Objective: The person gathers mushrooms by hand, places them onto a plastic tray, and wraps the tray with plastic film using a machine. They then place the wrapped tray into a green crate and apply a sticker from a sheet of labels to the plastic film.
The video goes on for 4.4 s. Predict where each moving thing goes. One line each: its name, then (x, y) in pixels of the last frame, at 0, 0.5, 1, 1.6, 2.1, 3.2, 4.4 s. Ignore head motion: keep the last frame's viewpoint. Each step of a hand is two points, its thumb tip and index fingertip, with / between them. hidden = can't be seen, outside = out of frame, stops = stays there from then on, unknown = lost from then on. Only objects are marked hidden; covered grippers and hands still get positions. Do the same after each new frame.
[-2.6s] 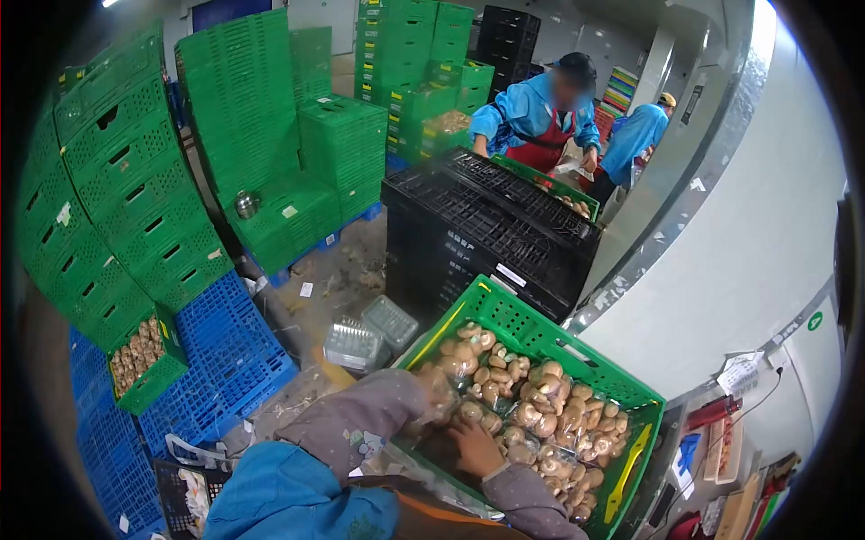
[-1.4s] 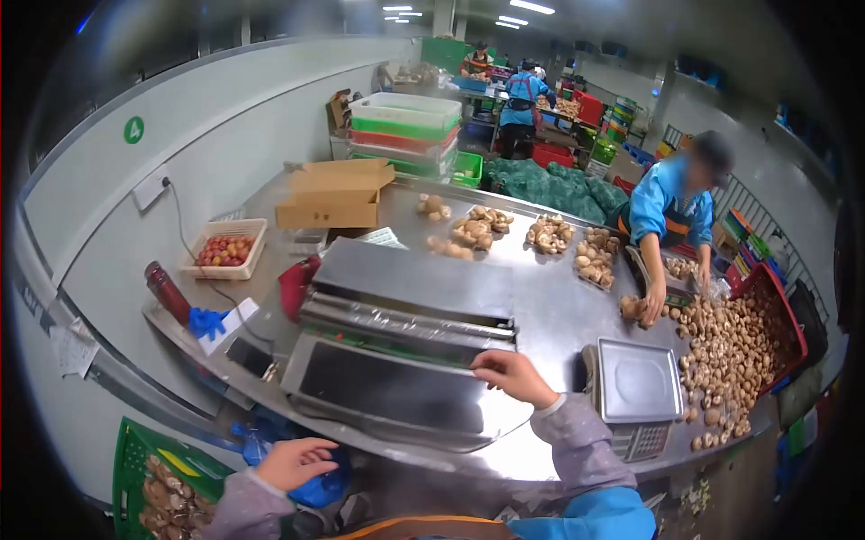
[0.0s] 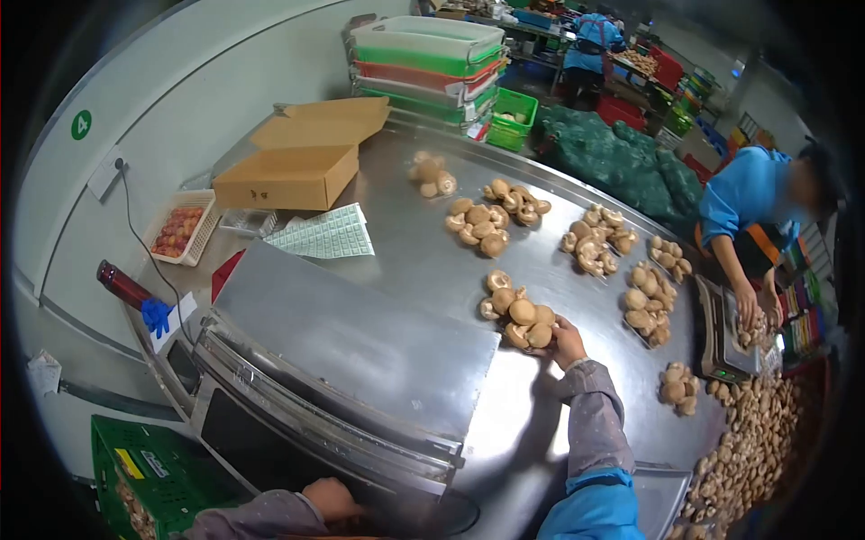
clear tray of mushrooms: (518, 313) (568, 343) (358, 352) (329, 360) (327, 359) (361, 365) (269, 494)
left hand: (371, 516)/(351, 520) (374, 518)/(357, 523) (306, 340)/(306, 270) (318, 384)/(325, 312) (291, 364)/(301, 303) (321, 299)/(331, 294) (246, 432)/(238, 436)
right hand: (546, 327)/(543, 317) (602, 361)/(593, 339) (413, 358)/(420, 342) (371, 391)/(387, 362) (390, 412)/(411, 391) (407, 338)/(420, 341) (378, 495)/(381, 507)

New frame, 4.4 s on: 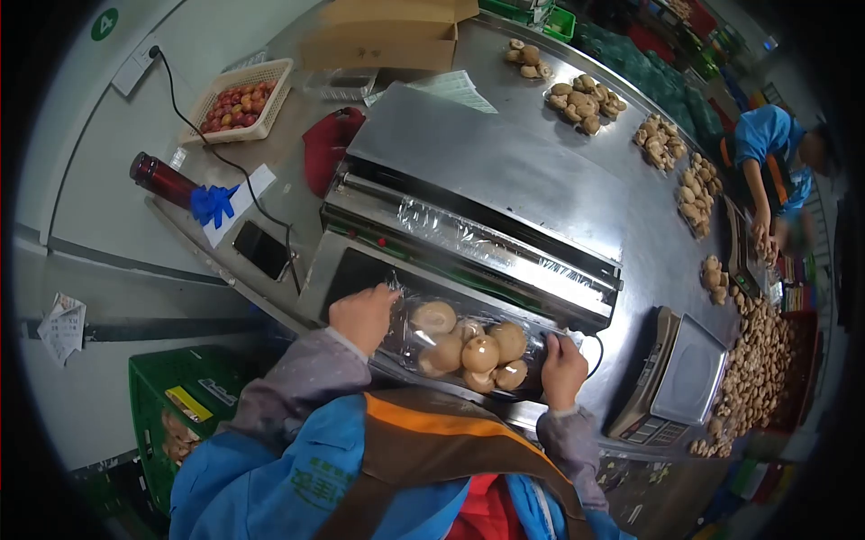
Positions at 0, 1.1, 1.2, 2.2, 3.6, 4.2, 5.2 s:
clear tray of mushrooms: (469, 350) (218, 512) (191, 513) hidden hidden hidden hidden
clear tray of mushrooms: hidden hidden hidden outside (677, 213) (555, 179) (543, 179)
left hand: (401, 292)/(386, 301) (223, 537)/(195, 501) (192, 529)/(176, 505) (193, 506)/(186, 498) (673, 208)/(634, 168) (531, 210)/(550, 139) (413, 208)/(440, 207)
right hand: (553, 331)/(553, 346) (212, 502)/(191, 475) (192, 510)/(173, 482) (238, 483)/(216, 468) (686, 245)/(687, 208) (555, 218)/(574, 151) (598, 286)/(582, 271)

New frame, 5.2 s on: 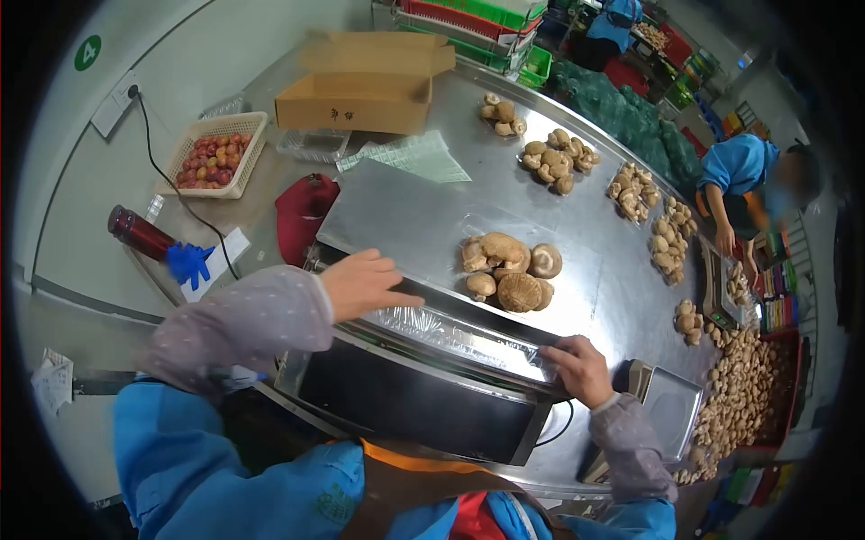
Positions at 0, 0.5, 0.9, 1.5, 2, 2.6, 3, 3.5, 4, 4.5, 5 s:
clear tray of mushrooms: (510, 273) (510, 273) (508, 276) (446, 414) (455, 417) (446, 477) (448, 538) (580, 465) (659, 434) stops
left hand: (383, 301)/(409, 300) (349, 229)/(378, 250) (471, 225)/(468, 221) (409, 383)/(405, 377) (384, 370)/(381, 388) (427, 425)/(435, 410) outside/(502, 538) (485, 470)/(490, 465) (478, 464)/(484, 465) (493, 474)/(498, 473) (483, 476)/(487, 474)
right hand: (564, 365)/(548, 353) (664, 347)/(651, 355) (547, 263)/(548, 262) (491, 406)/(496, 416) (524, 414)/(516, 428) (446, 474)/(439, 468) (442, 506)/(442, 470) (602, 487)/(606, 461) (596, 493)/(597, 490) (665, 491)/(666, 489) (676, 440)/(670, 436)

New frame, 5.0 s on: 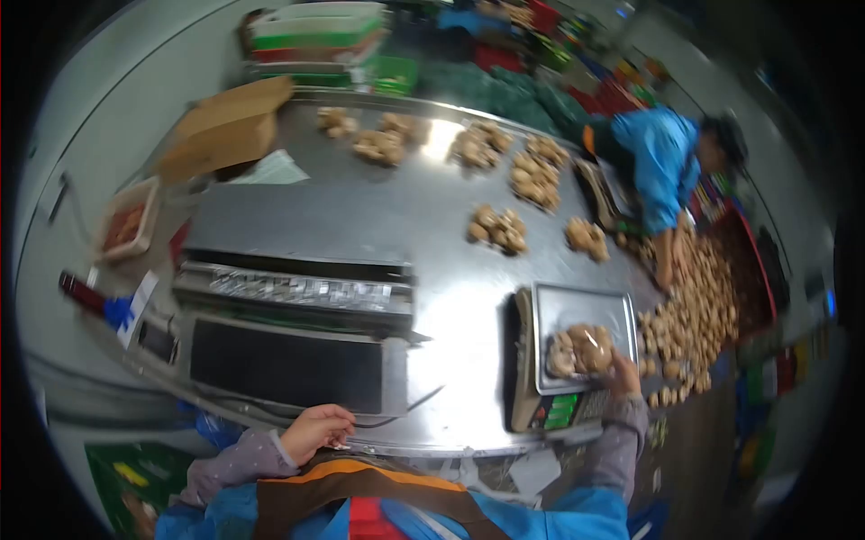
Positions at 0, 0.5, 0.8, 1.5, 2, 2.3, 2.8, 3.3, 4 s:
clear tray of mushrooms: (580, 351) (234, 376) (148, 539) outside outside stops
sheet of green and white labels: (272, 169) (272, 169) (272, 169) (272, 169) (272, 169) (272, 169) (272, 169) (192, 263) (115, 468)
left hand: (346, 422)/(352, 421) (209, 441)/(202, 423) unknown
right hand: (615, 353)/(608, 353) (273, 355)/(275, 323) (131, 522)/(120, 506) unknown

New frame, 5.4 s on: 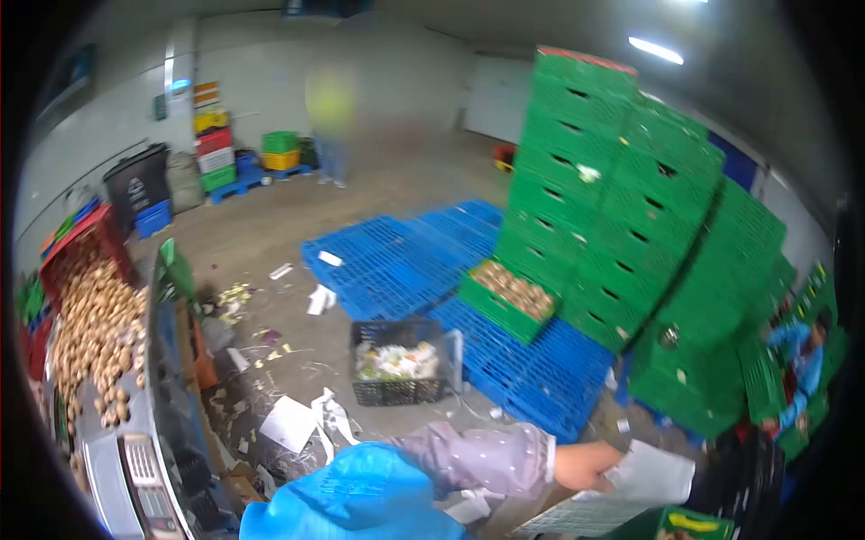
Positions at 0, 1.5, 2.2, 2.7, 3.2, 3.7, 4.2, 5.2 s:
sheet of green and white labels: (624, 491) outside outside outside outside (679, 532) stops
left hand: (609, 490)/(633, 476) (594, 536)/(596, 534) outside/(606, 539) (646, 529)/(647, 527) (666, 519)/(666, 518) (689, 513)/(689, 508) (713, 510)/(716, 502) (700, 517)/(698, 514)
right hand: outside/(684, 534) outside/(627, 539) (626, 539)/(663, 522) outside/(702, 531) outside outside outside/(696, 538) (694, 535)/(703, 528)

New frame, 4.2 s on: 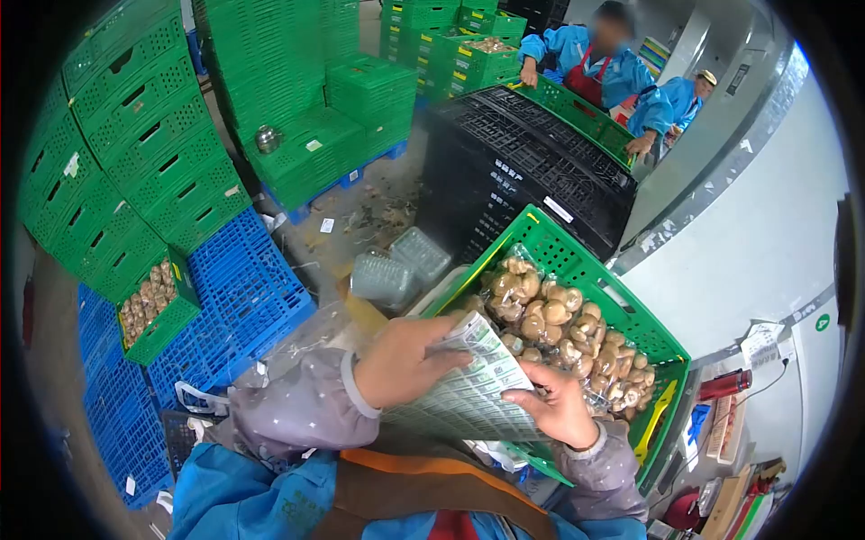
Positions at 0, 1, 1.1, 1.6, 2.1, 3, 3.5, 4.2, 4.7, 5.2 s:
sheet of green and white labels: (473, 391) (468, 407) (470, 412) (468, 408) (483, 407) (479, 395) (486, 384) (494, 379) (517, 384) (517, 381)
left hand: (474, 364)/(465, 338) (465, 389)/(459, 373) (466, 395)/(463, 375) (466, 383)/(464, 368) (434, 400)/(423, 385) (421, 389)/(419, 378) (479, 349)/(459, 345) (462, 337)/(455, 328) (468, 350)/(466, 344) (492, 343)/(486, 334)
right hand: (503, 398)/(506, 371) (495, 392)/(498, 366) (495, 381)/(501, 350) (495, 391)/(518, 356) (582, 280)/(606, 243) (595, 326)/(600, 322) (525, 382)/(527, 346) (627, 334)/(656, 300) (651, 357)/(655, 353) (600, 383)/(604, 332)

